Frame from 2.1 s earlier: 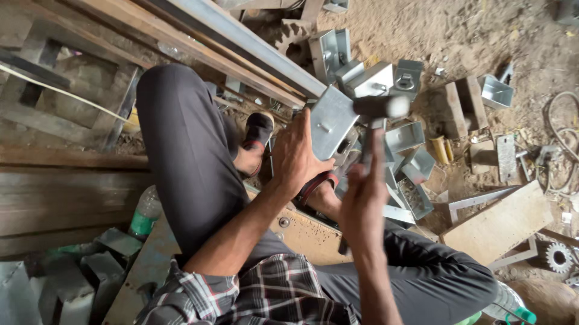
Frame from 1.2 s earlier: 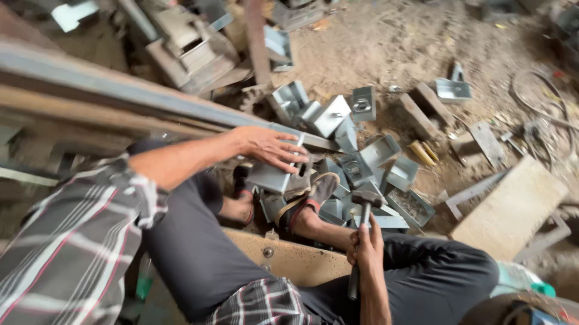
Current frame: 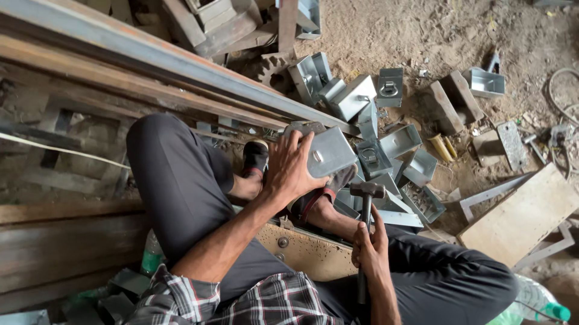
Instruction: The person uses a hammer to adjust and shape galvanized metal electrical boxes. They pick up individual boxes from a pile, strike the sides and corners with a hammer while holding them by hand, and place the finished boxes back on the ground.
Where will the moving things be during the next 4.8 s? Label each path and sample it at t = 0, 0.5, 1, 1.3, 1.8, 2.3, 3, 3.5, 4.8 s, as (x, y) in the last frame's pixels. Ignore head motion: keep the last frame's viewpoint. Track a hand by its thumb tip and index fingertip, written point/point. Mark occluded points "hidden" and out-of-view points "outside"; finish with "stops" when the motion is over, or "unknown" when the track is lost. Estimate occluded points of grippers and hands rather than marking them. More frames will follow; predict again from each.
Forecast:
steel hammer with dark handle: (365, 221) (367, 196) (336, 158) (334, 158) (322, 167) (330, 181) (398, 223) (375, 237) (349, 229)
galvanized metal box with small loop: (326, 153) (318, 149) (314, 146) (316, 149) (317, 147) (316, 146) (270, 96) (301, 124) (304, 156)
left hand: (325, 182)/(309, 132) (311, 181)/(290, 133) (311, 177)/(288, 133) (311, 180)/(291, 135) (308, 175)/(288, 132) (306, 176)/(288, 131) (285, 121)/(276, 119) (311, 157)/(289, 131) (295, 156)/(288, 133)
right hand: (362, 223)/(373, 205) (361, 209)/(385, 178) (329, 180)/(344, 142) (321, 176)/(329, 144) (323, 176)/(329, 141) (333, 185)/(344, 155) (399, 214)/(390, 213) (381, 227)/(369, 225) (352, 219)/(343, 219)

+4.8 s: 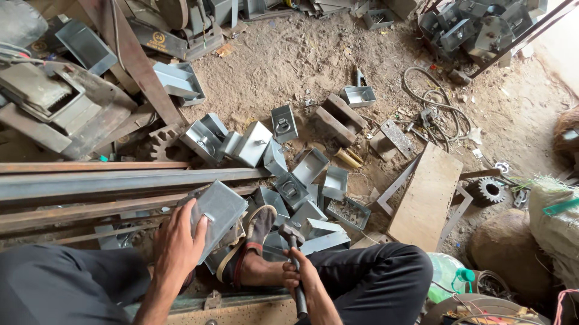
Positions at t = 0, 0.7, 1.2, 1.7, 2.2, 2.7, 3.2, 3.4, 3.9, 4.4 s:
steel hammer with dark handle: (295, 259) (296, 259) (292, 259) (292, 257) (286, 254) (277, 245) (224, 226) (208, 234) (219, 227) (236, 226)
galvanized metal box with small loop: (215, 215) (216, 215) (217, 213) (214, 211) (207, 211) (211, 208) (205, 211) stops
left hand: (205, 219)/(191, 199) (209, 219)/(192, 201) (219, 221)/(192, 196) (224, 228)/(189, 196) (220, 238)/(183, 196) (221, 243)/(175, 202) (218, 244)/(173, 205) (220, 243)/(174, 202) (221, 241)/(175, 202) (216, 242)/(173, 204)
right hand: (293, 248)/(287, 252) (293, 250)/(286, 252) (287, 252)/(287, 256) (287, 250)/(288, 255) (283, 246)/(277, 251) (270, 259)/(277, 236) (222, 250)/(231, 211) (214, 255)/(207, 214) (221, 246)/(220, 207) (231, 246)/(243, 207)

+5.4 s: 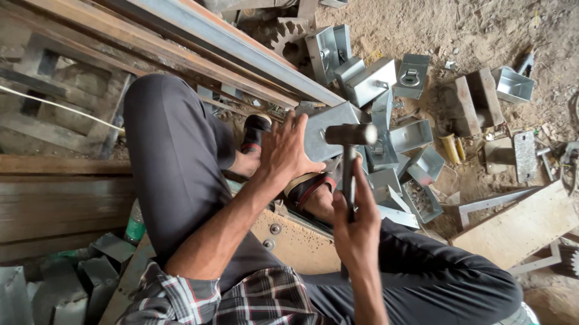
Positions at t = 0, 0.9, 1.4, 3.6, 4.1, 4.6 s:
steel hammer with dark handle: (348, 176) (350, 240) (344, 258) (368, 277) (336, 228) (232, 297)
galvanized metal box with small loop: (326, 133) (324, 123) (322, 112) (345, 40) hidden hidden
left hand: (320, 167)/(302, 110) (315, 158)/(302, 100) (316, 149)/(302, 88) (401, 53)/(359, 24) unknown
right hand: (337, 195)/(361, 162) (338, 268)/(355, 230) (337, 279)/(350, 236) (302, 300)/(338, 288) (297, 268)/(321, 258) outside/(244, 278)

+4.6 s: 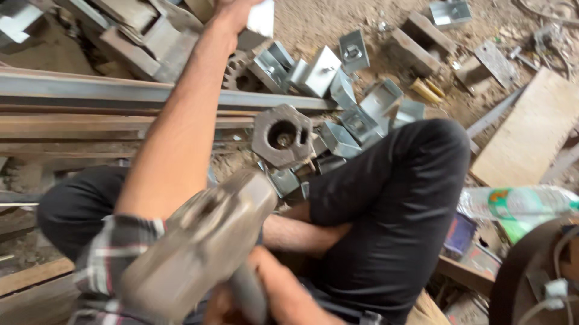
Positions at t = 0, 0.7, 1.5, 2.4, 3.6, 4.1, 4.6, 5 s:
steel hammer with dark handle: (222, 262) (339, 116) (311, 115) (293, 92) (338, 134) stops
galvanized metal box with small loop: hidden (279, 118) (264, 119) (257, 115) (267, 130) (268, 105) (268, 112) (266, 113)
right hand: (237, 296)/(229, 245) (343, 105)/(329, 112) (306, 123)/(311, 109) (297, 117)/(290, 78) (333, 118)/(335, 132) (337, 116)/(336, 125) (333, 115)/(332, 127) (331, 118)/(328, 125)

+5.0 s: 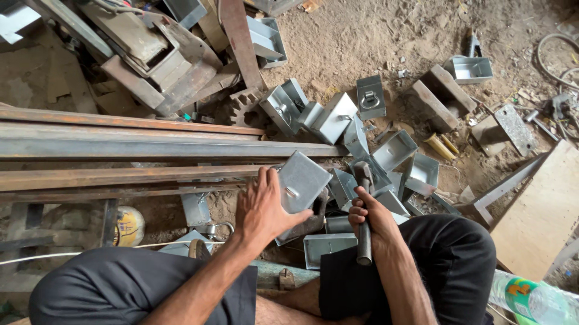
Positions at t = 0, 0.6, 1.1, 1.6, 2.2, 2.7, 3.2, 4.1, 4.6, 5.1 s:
steel hammer with dark handle: (364, 203) (368, 209) (368, 211) (354, 206) (360, 204) (378, 204) (381, 210) (375, 199) (377, 201) (386, 207)
galvanized metal box with small loop: (297, 185) (296, 197) (301, 201) (289, 189) (287, 198) (304, 193) (316, 203) (316, 192) (316, 195) (320, 209)
left hand: (306, 219)/(273, 175) (270, 187)/(280, 148) (281, 185)/(282, 150) (265, 174)/(283, 144) (268, 186)/(279, 165) (301, 193)/(301, 185) (315, 196)/(309, 163) (330, 216)/(306, 150) (330, 200)/(310, 152) (323, 186)/(350, 192)
right hand: (362, 188)/(358, 195) (365, 191)/(364, 199) (366, 192)/(364, 200) (351, 189)/(352, 202) (361, 186)/(361, 194) (372, 188)/(376, 198) (376, 196)/(377, 204) (372, 185)/(371, 195) (377, 187)/(376, 198) (384, 194)/(383, 204)

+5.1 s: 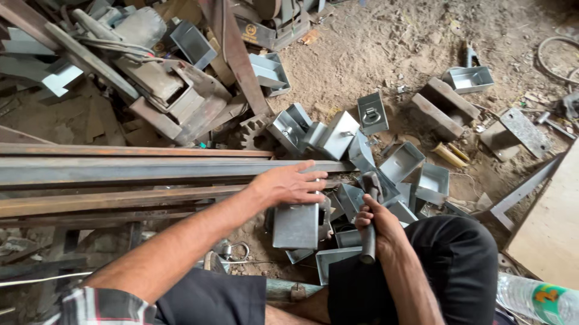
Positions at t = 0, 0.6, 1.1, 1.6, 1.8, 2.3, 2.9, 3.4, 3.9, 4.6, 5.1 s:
steel hammer with dark handle: (370, 208) (366, 194) (333, 200) (330, 193) (321, 206) (336, 212) (381, 202) (378, 207) (334, 193) (303, 207) (299, 217)
galvanized metal box with small loop: (296, 212) (303, 196) (312, 193) (314, 191) (312, 194) (312, 190) (308, 201) (298, 205) (306, 199) (301, 199) (297, 199)
left hand: (297, 188)/(326, 192) (307, 230)/(274, 186) (314, 234)/(276, 183) (307, 236)/(276, 184) (309, 233)/(276, 183) (312, 232)/(276, 181) (299, 222)/(302, 176) (281, 209)/(311, 178) (322, 236)/(284, 175) (319, 236)/(279, 175) (319, 235)/(277, 173)
right hand: (367, 194)/(367, 204) (361, 192)/(367, 177) (329, 225)/(333, 184) (324, 218)/(323, 180) (323, 225)/(323, 186) (329, 228)/(337, 188) (379, 196)/(372, 193) (372, 201)/(369, 195) (334, 218)/(331, 179) (310, 231)/(300, 193) (307, 233)/(296, 200)

